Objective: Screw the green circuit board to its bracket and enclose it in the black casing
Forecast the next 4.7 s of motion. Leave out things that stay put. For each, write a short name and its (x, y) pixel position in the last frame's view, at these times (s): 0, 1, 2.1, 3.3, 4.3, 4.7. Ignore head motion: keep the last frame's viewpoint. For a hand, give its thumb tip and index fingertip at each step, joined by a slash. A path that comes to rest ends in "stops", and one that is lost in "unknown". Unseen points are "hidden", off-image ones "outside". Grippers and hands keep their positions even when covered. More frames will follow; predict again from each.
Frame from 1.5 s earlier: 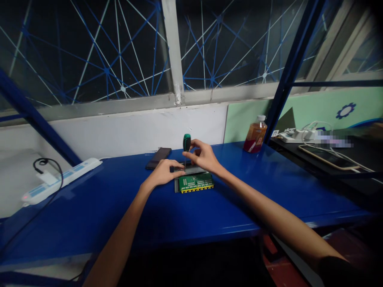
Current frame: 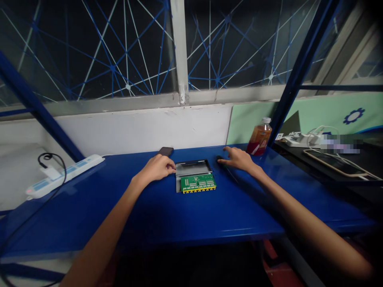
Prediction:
green circuit board on metal bracket: (196, 183) (196, 183) (194, 175) stops
left hand: (175, 172)/(176, 171) (178, 177)/(181, 176) (177, 181)/(178, 182) (180, 174)/(178, 187) (181, 183)/(175, 188) (180, 182)/(175, 184)
right hand: (219, 161)/(224, 152) (214, 172)/(211, 168) (211, 175)/(207, 173) (205, 180)/(206, 164) stops

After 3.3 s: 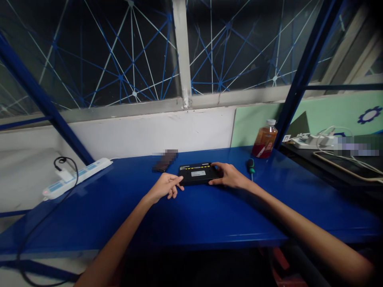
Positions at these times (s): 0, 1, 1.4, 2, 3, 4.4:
left hand: (185, 177)/(183, 189) (186, 185)/(179, 191) (185, 185)/(179, 186) (197, 185)/(195, 167) (190, 184)/(189, 170) (188, 183)/(188, 170)
right hand: (210, 183)/(210, 167) (210, 183)/(210, 168) (210, 182)/(211, 168) (215, 177)/(214, 165) (213, 182)/(211, 166) (210, 182)/(210, 167)

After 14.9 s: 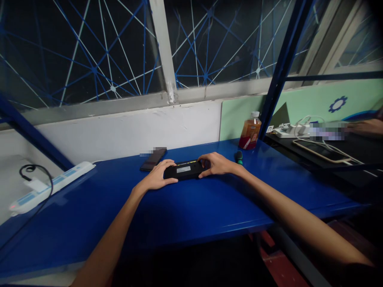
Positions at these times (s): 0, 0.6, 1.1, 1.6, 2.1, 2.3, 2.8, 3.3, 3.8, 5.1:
left hand: (178, 180)/(178, 166) (177, 180)/(178, 166) (178, 180)/(178, 166) (174, 183)/(175, 166) (168, 182)/(170, 169) stops

